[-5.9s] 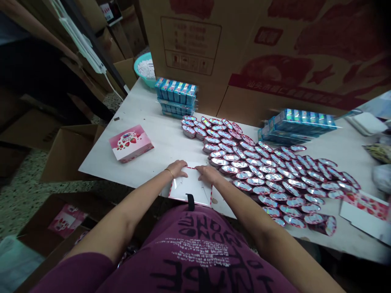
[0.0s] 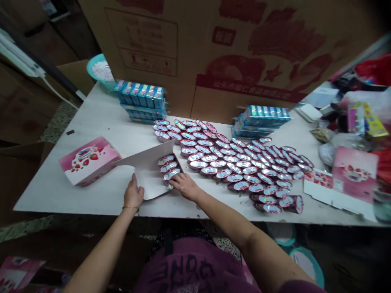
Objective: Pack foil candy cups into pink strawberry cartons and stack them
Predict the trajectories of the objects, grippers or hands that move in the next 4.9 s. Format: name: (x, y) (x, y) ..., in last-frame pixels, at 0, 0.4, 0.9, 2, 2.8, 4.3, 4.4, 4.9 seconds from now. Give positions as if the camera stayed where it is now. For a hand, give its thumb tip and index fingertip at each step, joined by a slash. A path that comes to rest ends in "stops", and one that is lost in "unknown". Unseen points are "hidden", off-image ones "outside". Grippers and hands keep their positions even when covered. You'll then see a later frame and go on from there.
pink strawberry carton: (153, 173) (159, 170) (161, 170) (161, 170) (161, 170) (155, 171) (154, 169) (154, 167)
bunch of foil candy cups: hidden (235, 177) (223, 186) (211, 186) (210, 191) (145, 185) (144, 182) (142, 179)
foil candy cup: hidden hidden hidden (205, 195) (147, 168) (143, 166) (141, 163) (141, 163)
left hand: (141, 186)/(133, 173) (185, 187)/(186, 174) (218, 184)/(217, 170) (202, 199)/(200, 184) (147, 171)/(143, 167) (136, 170)/(137, 167) (135, 168)/(137, 166) (134, 176)/(131, 166)
right hand: (174, 184)/(167, 180) (223, 189)/(223, 173) (220, 198)/(220, 180) (214, 202)/(203, 183) (217, 197)/(202, 185) (154, 199)/(139, 178) (153, 196)/(139, 176) (156, 190)/(145, 184)

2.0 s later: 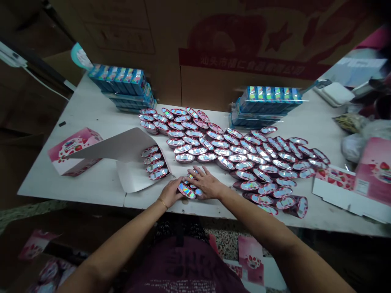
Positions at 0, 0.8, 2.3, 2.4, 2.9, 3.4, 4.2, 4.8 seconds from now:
pink strawberry carton: (139, 163) (139, 163) (132, 164) (131, 162) (133, 160) (134, 157) (135, 164) (134, 165)
bunch of foil candy cups: (194, 182) (190, 187) (115, 179) (118, 176) (117, 172) (119, 170) (121, 174) (121, 174)
foil candy cup: (186, 191) (124, 161) (119, 159) (117, 156) stops
left hand: (184, 195)/(184, 179) (125, 165)/(122, 160) (113, 163)/(116, 160) (112, 161)/(116, 159) (113, 169)/(112, 159) (115, 169)/(117, 158) (119, 164)/(119, 158) (115, 162)/(117, 156)
right hand: (197, 198)/(185, 178) (201, 193)/(184, 180) (129, 194)/(112, 172) (130, 190)/(115, 170) (134, 184)/(122, 177) (137, 177)/(126, 176) (148, 160)/(149, 155) (151, 157)/(156, 150)

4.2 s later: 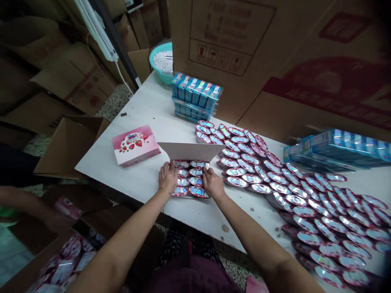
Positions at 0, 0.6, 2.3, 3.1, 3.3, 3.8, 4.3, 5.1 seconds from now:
pink strawberry carton: (189, 173) (189, 175) (186, 186) (190, 191) (190, 191) (190, 190) stops
left hand: (176, 169)/(174, 163) (173, 167)/(173, 161) (165, 171)/(169, 168) (183, 207)/(185, 176) (182, 213)/(185, 180) (181, 207)/(174, 186) (171, 203)/(168, 202) (172, 209)/(170, 207)
right hand: (204, 174)/(202, 168) (207, 172)/(209, 165) (206, 170)/(198, 166) (194, 205)/(191, 176) (197, 213)/(191, 184) (205, 206)/(206, 188) (214, 199)/(218, 203) (213, 203)/(214, 205)

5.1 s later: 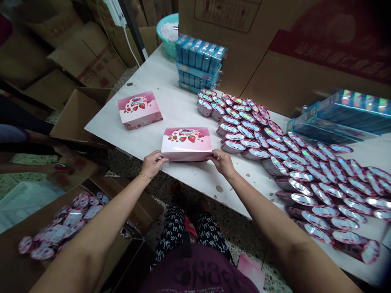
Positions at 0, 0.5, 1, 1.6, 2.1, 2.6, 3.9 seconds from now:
left hand: (168, 159)/(166, 159) (168, 160)/(165, 158) (173, 164)/(169, 143) (168, 156)/(165, 157) (168, 157)/(166, 162) (170, 158)/(167, 162) (182, 161)/(187, 147)
right hand: (208, 157)/(208, 160) (208, 160)/(207, 161) (205, 164)/(208, 141) (208, 155)/(211, 158) (209, 159)/(210, 162) (209, 159)/(211, 163) (197, 161)/(190, 150)

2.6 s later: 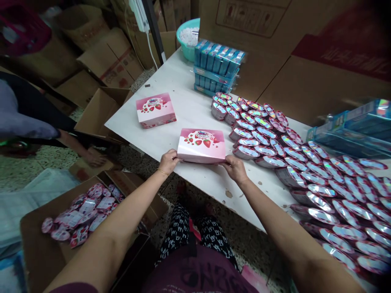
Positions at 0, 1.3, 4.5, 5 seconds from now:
pink strawberry carton: (202, 146) (203, 143) hidden (148, 97)
left hand: (182, 159)/(179, 162) (193, 163)/(199, 149) outside unknown
right hand: (221, 163)/(223, 167) (209, 164)/(202, 153) unknown

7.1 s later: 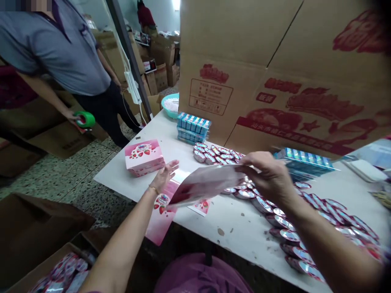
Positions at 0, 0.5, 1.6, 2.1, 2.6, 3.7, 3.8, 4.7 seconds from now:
pink strawberry carton: (205, 186) (193, 214) (171, 172) (186, 195) (188, 195) (191, 197) (191, 195) (191, 199)
right hand: (239, 168)/(242, 172) (223, 177)/(227, 158) (225, 181)/(220, 180) (206, 209)/(200, 200) (196, 203)/(188, 200) (201, 185)/(204, 181) (200, 183)/(203, 181) (205, 191)/(191, 187)

